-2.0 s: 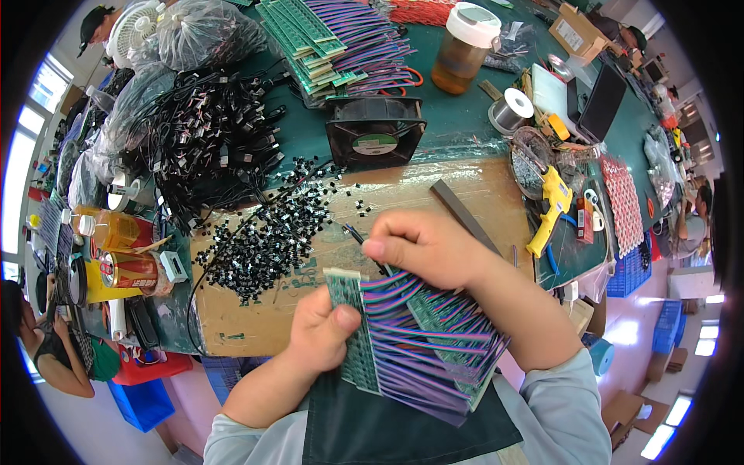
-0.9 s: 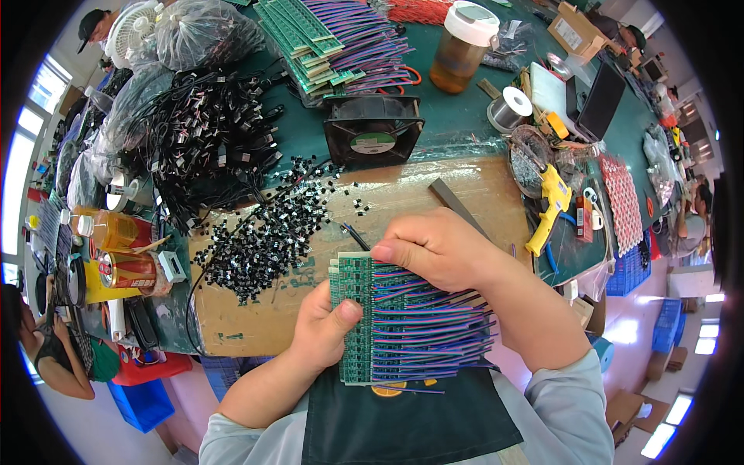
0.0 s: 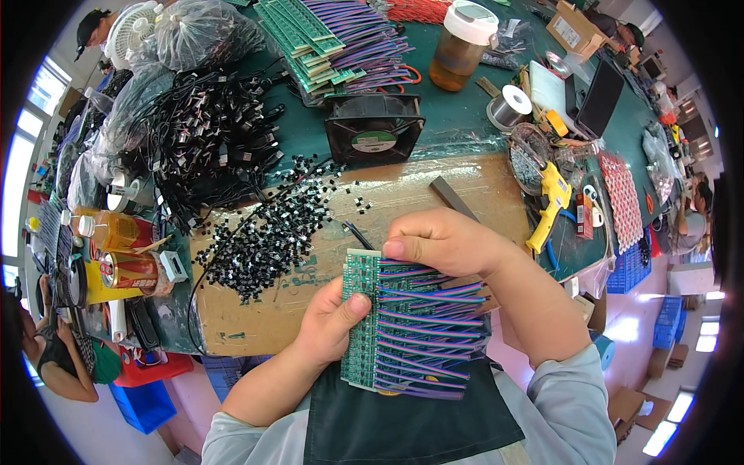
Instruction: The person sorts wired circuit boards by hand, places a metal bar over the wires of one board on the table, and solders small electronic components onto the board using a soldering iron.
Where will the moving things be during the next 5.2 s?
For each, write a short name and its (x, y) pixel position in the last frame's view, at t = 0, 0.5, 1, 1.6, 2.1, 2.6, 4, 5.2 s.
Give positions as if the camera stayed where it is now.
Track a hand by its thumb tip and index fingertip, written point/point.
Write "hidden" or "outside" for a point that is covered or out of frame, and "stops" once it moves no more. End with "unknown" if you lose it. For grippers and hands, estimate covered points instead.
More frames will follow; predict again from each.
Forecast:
stack of green circuit boards with purple wires: (395, 325) (364, 293) (401, 321) (402, 335) (402, 338) (338, 267) (315, 30) (318, 32)
green circuit board with purple wires: hidden hidden hidden hidden (401, 334) (537, 322) hidden (367, 180)
flat dark metal bar: (456, 202) (456, 202) (456, 202) (456, 202) (456, 202) (456, 202) (456, 202) (489, 209)
left hand: (356, 298)/(382, 276) (336, 264)/(354, 250) (384, 295)/(387, 276) (375, 302)/(390, 274) (372, 300)/(391, 270) (306, 237)/(327, 219) (288, 9)/(249, 6) (339, 194)/(341, 176)
right hand: (384, 245)/(397, 264) (425, 229)/(447, 233) (366, 250)/(392, 245) (364, 273)/(381, 255) (365, 263)/(370, 248) (489, 169)/(484, 173) (478, 262)/(484, 243) (482, 241)/(492, 226)

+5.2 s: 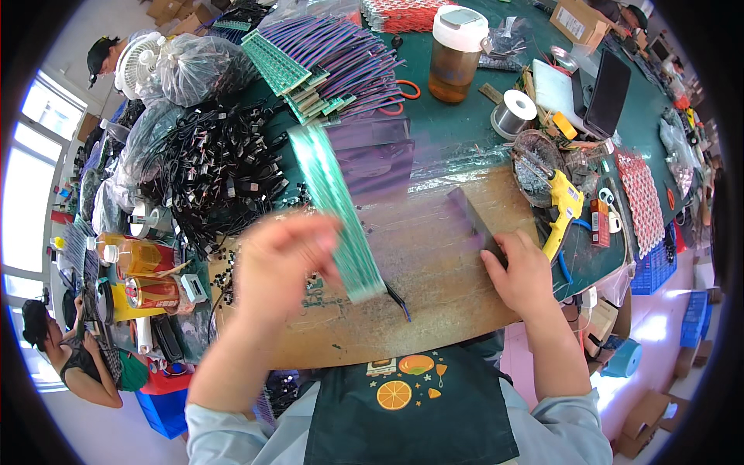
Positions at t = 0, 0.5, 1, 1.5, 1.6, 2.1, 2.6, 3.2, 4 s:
green circuit board with purple wires: (355, 209) (393, 269) stops
flat dark metal bar: (481, 230) (440, 238) (411, 236) (409, 237) (412, 235) (416, 239) (428, 237) stops
yellow soldering gun: (565, 200) (565, 200) (565, 200) (565, 200) (565, 200) (565, 200) (565, 200) (566, 195) (517, 282)
left hand: (326, 226)/(329, 207) (399, 317)/(396, 287) (412, 323)/(401, 277) (415, 319)/(399, 275) (415, 319)/(399, 276) (413, 320)/(399, 275) (389, 312)/(378, 277) (316, 264)/(311, 258) (317, 262)/(314, 258)
right hand: (486, 256)/(497, 241) (453, 266)/(466, 249) (422, 259)/(435, 244) (424, 258)/(430, 238) (429, 257)/(433, 237) (435, 254)/(436, 235) (470, 241)/(480, 215) (551, 225)/(564, 235) (494, 330)/(488, 274)

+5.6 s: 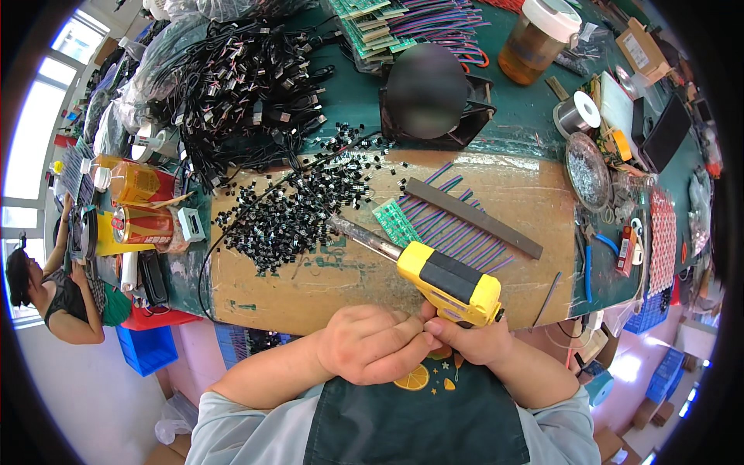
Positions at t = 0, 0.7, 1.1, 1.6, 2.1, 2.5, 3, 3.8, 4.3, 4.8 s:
yellow soldering gun: (444, 282) (455, 277) (538, 322) (606, 299) (639, 269) (621, 225) (610, 224) (469, 321) (489, 298) (509, 278)
short loose purple wire: (546, 299) (546, 299) (546, 299) (551, 297) (571, 250) (558, 221) (555, 212) (546, 176) stops
small black electronic component: (424, 329) (419, 329) (403, 296) (370, 257) (365, 261) (367, 261) (367, 267) (438, 338) (450, 322) (418, 280)
left hand: (427, 341)/(428, 334) (419, 340)/(417, 328) (396, 302)/(397, 297) (362, 259)/(360, 254) (357, 266)/(356, 259) (358, 265)/(357, 258) (360, 271)/(357, 265) (430, 343)/(432, 334) (442, 327)/(441, 317) (413, 294)/(419, 284)
right hand: (425, 330)/(428, 290) (422, 328)/(426, 306) (481, 346)/(501, 301) (577, 322)/(584, 288) (613, 284)/(619, 253) (592, 248)/(600, 211) (586, 247)/(587, 208) (440, 345)/(451, 305) (454, 325)/(455, 303) (471, 327)/(471, 294)

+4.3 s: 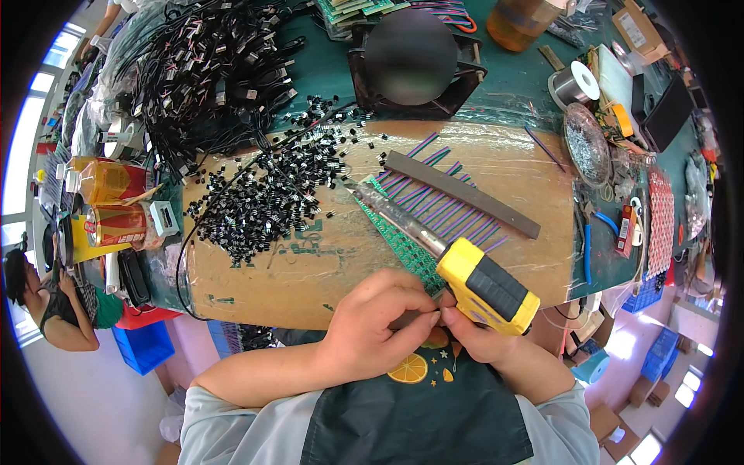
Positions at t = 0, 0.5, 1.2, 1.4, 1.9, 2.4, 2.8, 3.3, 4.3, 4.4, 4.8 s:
yellow soldering gun: (482, 285) (505, 264) (498, 275) (492, 273) (493, 272) (491, 273) (492, 273) (497, 276) (591, 254) (632, 268) (613, 260)
small black electronic component: (439, 310) (403, 265) (354, 203) (355, 203) (354, 203) (356, 205) (355, 202) (356, 203) hidden hidden hidden
left hand: (431, 317)/(429, 307) (398, 281)/(403, 270) (344, 212)/(342, 203) (345, 211)/(344, 204) (345, 211)/(344, 203) (346, 212)/(345, 204) (347, 210)/(344, 203) (348, 209)/(346, 200) (340, 212)/(337, 205) (337, 212)/(334, 203) (319, 223)/(316, 214)
right hand: (444, 313)/(445, 289) (463, 316)/(462, 279) (461, 322)/(461, 277) (459, 320)/(458, 281) (460, 314)/(462, 295) (458, 313)/(459, 294) (458, 313)/(459, 294) (463, 315)/(465, 304) (554, 286)/(560, 242) (595, 272)/(604, 237) (577, 278)/(584, 240)

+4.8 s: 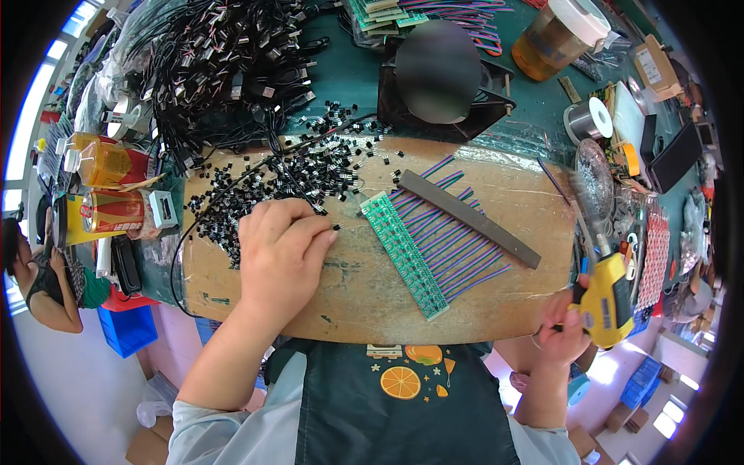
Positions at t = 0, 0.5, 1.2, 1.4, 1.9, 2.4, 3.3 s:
yellow soldering gun: (607, 296) (492, 318) (476, 295) (474, 295) (483, 296) (490, 317) (487, 314)
small black electronic component: (336, 228) (375, 271) (429, 329) (428, 326) (399, 275) (369, 225) (369, 223)
left hand: (325, 232)/(323, 224) (378, 308)/(390, 305) (417, 340)/(423, 325) (414, 336)/(421, 322) (370, 264)/(374, 256) (357, 231)/(357, 226) (358, 231)/(359, 225)
right hand: (570, 310)/(581, 273) (441, 350)/(450, 340) (432, 334)/(434, 314) (434, 331)/(435, 311) (440, 343)/(443, 317) (448, 353)/(455, 341) (448, 348)/(451, 333)

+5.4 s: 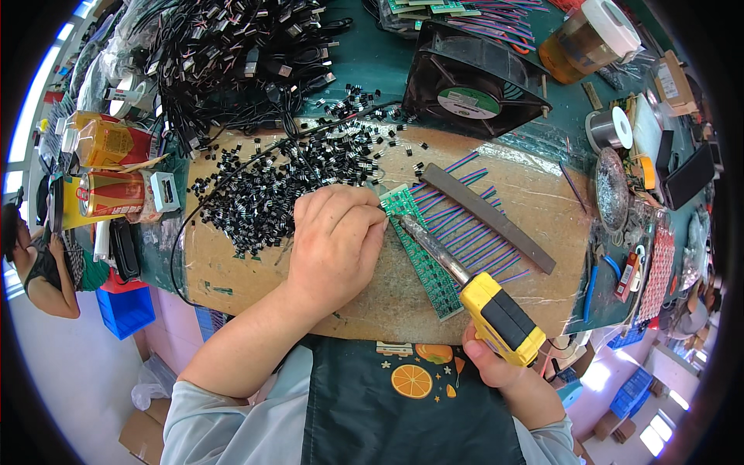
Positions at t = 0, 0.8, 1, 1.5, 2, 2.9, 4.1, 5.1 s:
yellow soldering gun: (499, 316) (637, 296) (612, 308) (536, 318) (534, 320) (513, 318) (502, 312) (491, 312)
small black electronic component: hidden hidden hidden hidden (380, 230) (408, 279) (385, 217) (387, 217)
left hand: (376, 223)/(378, 219) (353, 219)/(353, 213) (309, 202)/(306, 195) (372, 228)/(374, 217) (360, 242)/(364, 234) (391, 290)/(397, 287) (374, 222)/(374, 216) (373, 223)/(375, 218)
right hand: (459, 348)/(464, 337) (610, 301)/(620, 281) (583, 322)/(595, 283) (491, 343)/(495, 335) (490, 342)/(491, 342) (463, 345)/(472, 334) (455, 352)/(464, 334) (455, 346)/(460, 321)

